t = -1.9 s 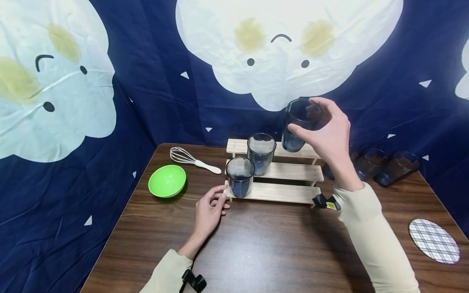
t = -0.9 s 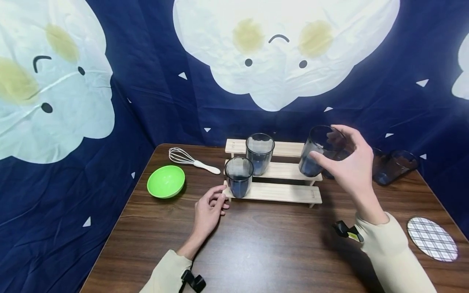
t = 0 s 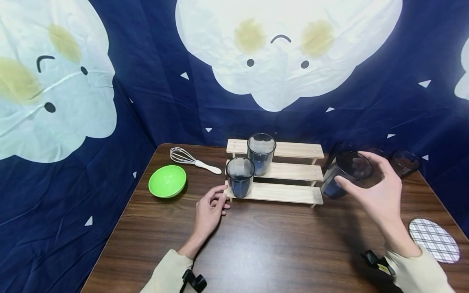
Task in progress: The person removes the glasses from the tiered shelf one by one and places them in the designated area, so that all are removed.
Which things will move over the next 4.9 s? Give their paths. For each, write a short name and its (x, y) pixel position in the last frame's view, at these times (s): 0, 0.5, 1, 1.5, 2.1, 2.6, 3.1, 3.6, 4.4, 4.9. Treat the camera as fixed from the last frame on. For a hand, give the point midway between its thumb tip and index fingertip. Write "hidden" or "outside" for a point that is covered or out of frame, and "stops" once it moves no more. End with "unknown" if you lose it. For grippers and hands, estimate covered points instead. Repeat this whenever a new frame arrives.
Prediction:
smoky blue drinking glass: (346, 174) (352, 180) (349, 185) stops
right hand: (344, 166) (352, 174) (348, 177) (346, 178) (347, 177) (349, 177) (346, 172) (326, 164) (288, 150) (272, 145)

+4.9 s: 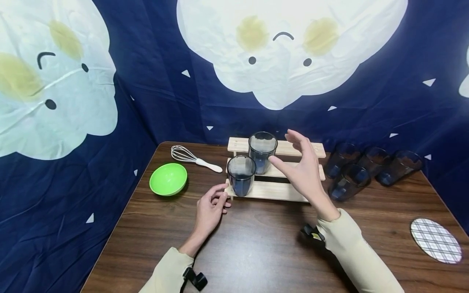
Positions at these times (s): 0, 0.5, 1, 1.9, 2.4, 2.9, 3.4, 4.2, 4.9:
smoky blue drinking glass: (262, 152) (262, 152) (262, 152) (268, 154) (276, 157) (290, 164) (317, 170) (370, 167) (410, 168)
right hand: (274, 144) (261, 141) (254, 142) (260, 143) (268, 146) (283, 154) (314, 157) (372, 154) (415, 156)

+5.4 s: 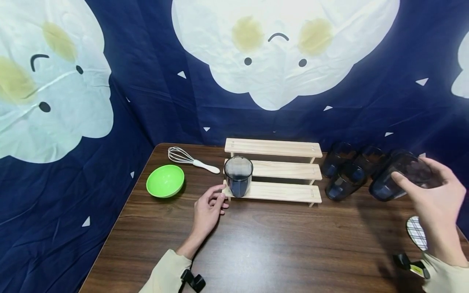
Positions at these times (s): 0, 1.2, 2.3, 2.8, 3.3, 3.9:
smoky blue drinking glass: (401, 176) (376, 186) stops
right hand: (403, 166) (378, 178) (387, 171) (360, 166) (317, 162) (271, 158)

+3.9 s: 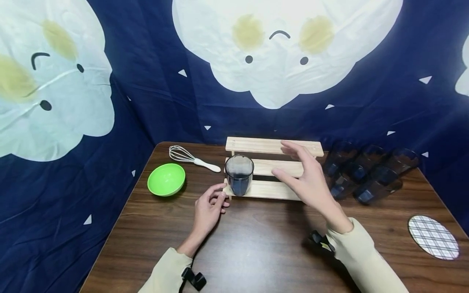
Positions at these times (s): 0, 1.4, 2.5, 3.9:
smoky blue drinking glass: (239, 175) (239, 173) (248, 177) (335, 169)
right hand: (271, 157) (228, 165) (234, 171) (324, 156)

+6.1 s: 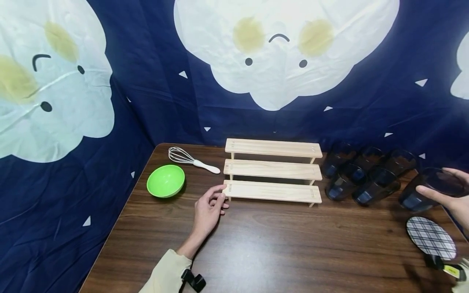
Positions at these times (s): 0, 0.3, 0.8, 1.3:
smoky blue drinking glass: (429, 190) (418, 190) (409, 189) (409, 189)
right hand: (432, 173) (421, 178) (415, 181) (415, 179)

